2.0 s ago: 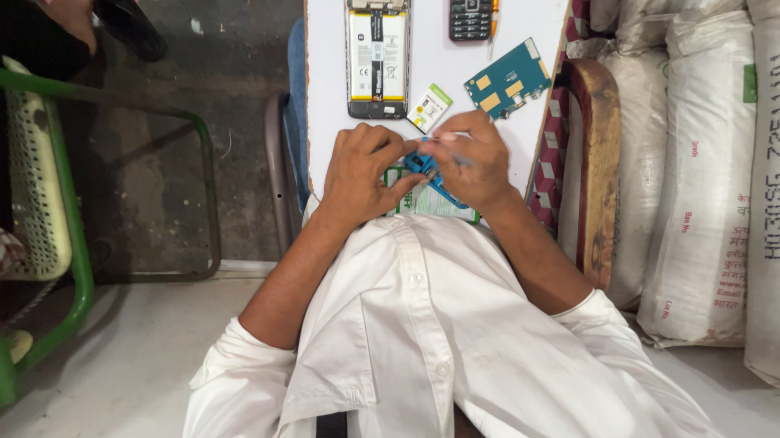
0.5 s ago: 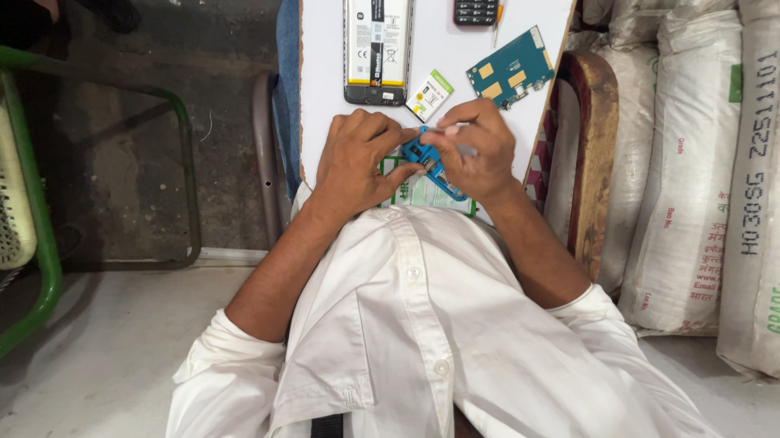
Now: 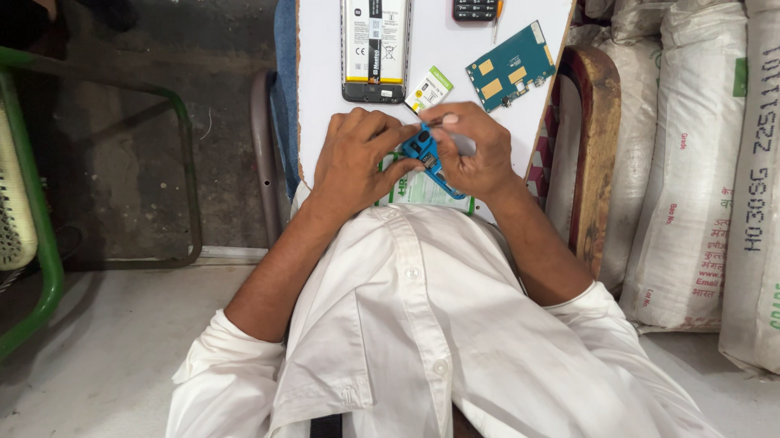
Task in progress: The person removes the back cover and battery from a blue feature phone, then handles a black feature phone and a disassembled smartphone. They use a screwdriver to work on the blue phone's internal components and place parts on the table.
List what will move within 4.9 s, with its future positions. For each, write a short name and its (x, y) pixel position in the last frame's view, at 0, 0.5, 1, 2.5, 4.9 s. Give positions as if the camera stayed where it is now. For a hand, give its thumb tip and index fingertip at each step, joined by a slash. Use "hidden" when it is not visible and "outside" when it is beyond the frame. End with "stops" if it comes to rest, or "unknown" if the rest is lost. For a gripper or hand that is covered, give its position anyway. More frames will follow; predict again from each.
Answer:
blue feature phone: (431, 159) (441, 134) (440, 134) (432, 140) (448, 144)
copper-coloured screwdriver: (439, 123) (461, 89) (466, 83) (460, 92) (498, 108)
left hand: (422, 169)/(417, 129) (432, 145)/(416, 107) (428, 128)/(416, 96) (421, 128)/(412, 113) unknown
right hand: (432, 128)/(453, 117) (445, 97)/(479, 82) (454, 95)/(492, 78) (447, 103)/(502, 69) (483, 117)/(526, 89)

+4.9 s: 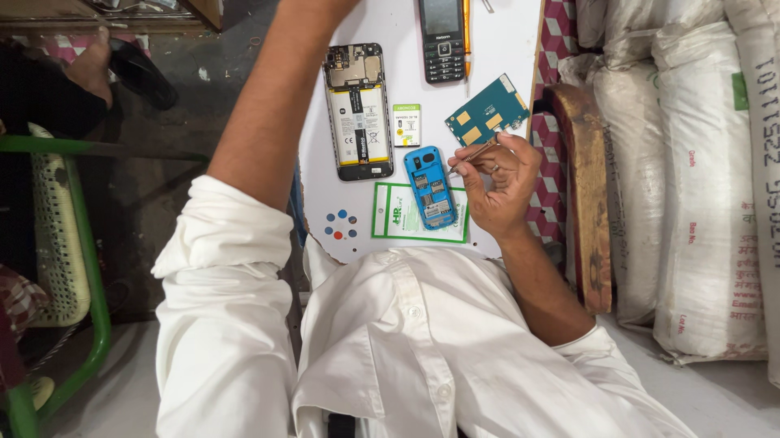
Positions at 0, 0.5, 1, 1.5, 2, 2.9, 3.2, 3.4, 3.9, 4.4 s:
disassembled smartphone: (358, 112) (358, 112) (358, 112) (361, 113) (361, 114) (363, 139) (364, 145) (361, 151) (368, 54) (376, 40)
black smartphone inner cover piece: hidden hidden (340, 24) (348, 73) (357, 71) (367, 109) stops

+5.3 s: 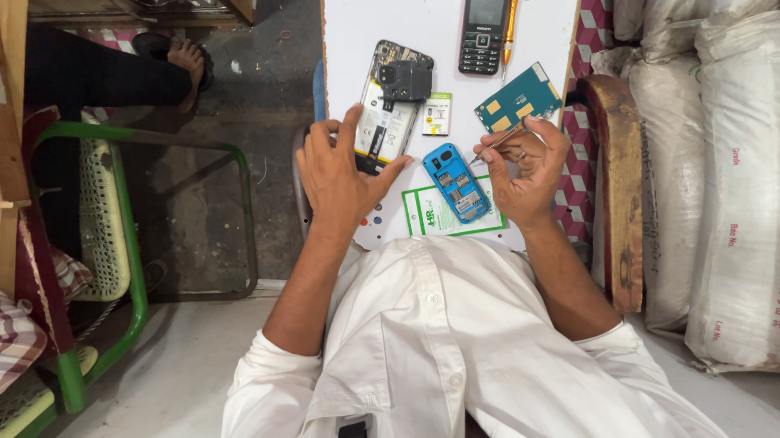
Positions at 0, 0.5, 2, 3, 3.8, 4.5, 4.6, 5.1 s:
copper-coloured screwdriver: (497, 144) (500, 140) (505, 136) (457, 147) (452, 146) (462, 137) (449, 144) (463, 133)
disassembled smartphone: (389, 109) (377, 154) (365, 174) stops
left hand: (409, 162)/(356, 108) (402, 199)/(332, 144) (454, 181)/(449, 145) (451, 178)/(435, 170) (450, 179)/(436, 171) (453, 216)/(435, 162) (452, 215)/(437, 161) (456, 208)/(443, 153)
right hand: (488, 149)/(528, 120) (489, 146)/(528, 119) (485, 143)/(528, 128) (447, 148)/(465, 141) (447, 148)/(459, 141) (446, 151)/(469, 137) (446, 150)/(459, 139) (455, 143)/(476, 130)

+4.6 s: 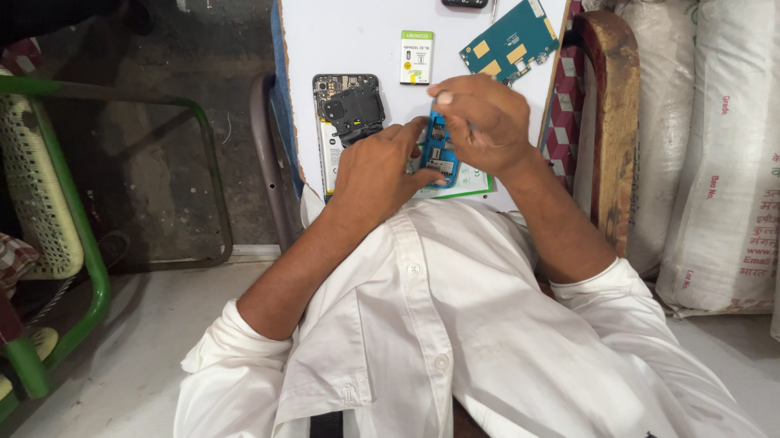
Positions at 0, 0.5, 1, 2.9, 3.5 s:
copper-coloured screwdriver: (439, 101) (455, 87) (454, 86) (537, 69) (555, 79)
left hand: (442, 182)/(424, 121) (446, 175)/(431, 112) (445, 177)/(438, 103) outside (438, 31)/outside
right hand: (435, 108)/(451, 96) (446, 100)/(471, 84) (443, 94)/(471, 75) (523, 78)/(594, 48) (542, 83)/(612, 59)

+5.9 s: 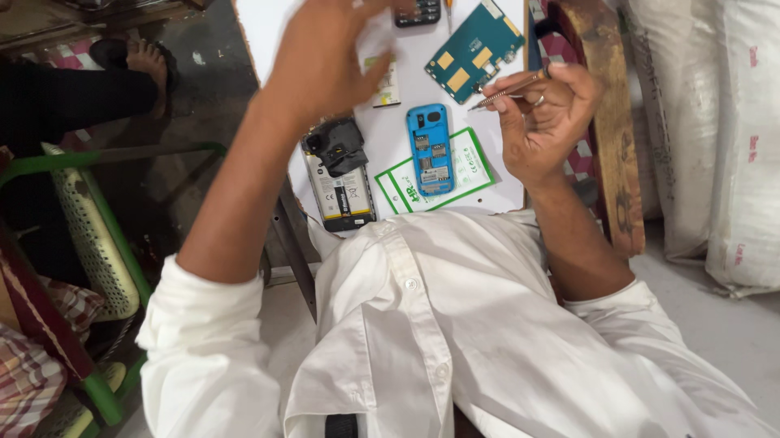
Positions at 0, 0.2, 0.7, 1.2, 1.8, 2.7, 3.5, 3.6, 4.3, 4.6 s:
blue feature phone: (430, 150) (430, 150) (427, 152) (422, 136) stops
copper-coloured screwdriver: (512, 89) (513, 91) (510, 95) (504, 101) (502, 105) (476, 107) (476, 111) (471, 112) (473, 109) (477, 108)
left hand: (387, 54)/(398, 6) (410, 171)/(452, 91) (406, 174)/(422, 111) (418, 166)/(386, 117) (421, 168)/(380, 125) (416, 164)/(387, 125) (414, 166)/(385, 131) stops
right hand: (500, 98)/(551, 70) (500, 97)/(554, 69) (496, 105)/(547, 78) (491, 112)/(541, 87) (492, 112)/(536, 95) (461, 111)/(482, 105) (461, 114)/(482, 107) (461, 117)/(479, 107) (467, 109)/(482, 97) (459, 117)/(487, 104)

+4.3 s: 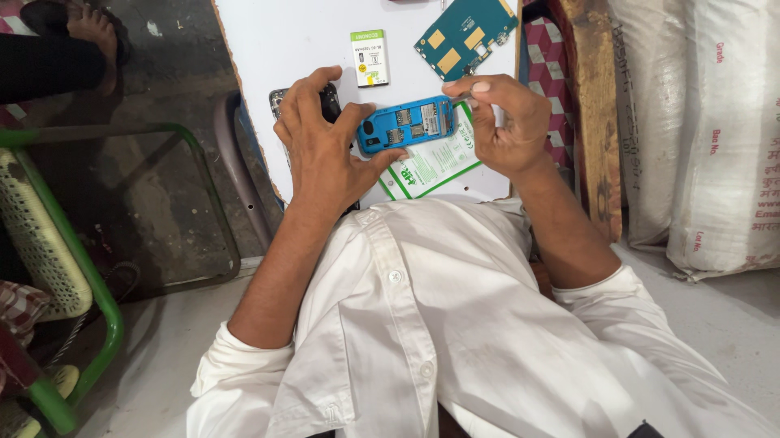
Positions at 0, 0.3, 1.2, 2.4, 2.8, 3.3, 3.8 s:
right hand: (458, 95)/(476, 83) (449, 105)/(480, 90) (445, 110)/(481, 85) (466, 102)/(505, 82) (458, 104)/(489, 86) (445, 107)/(485, 82) (465, 100)/(501, 82)

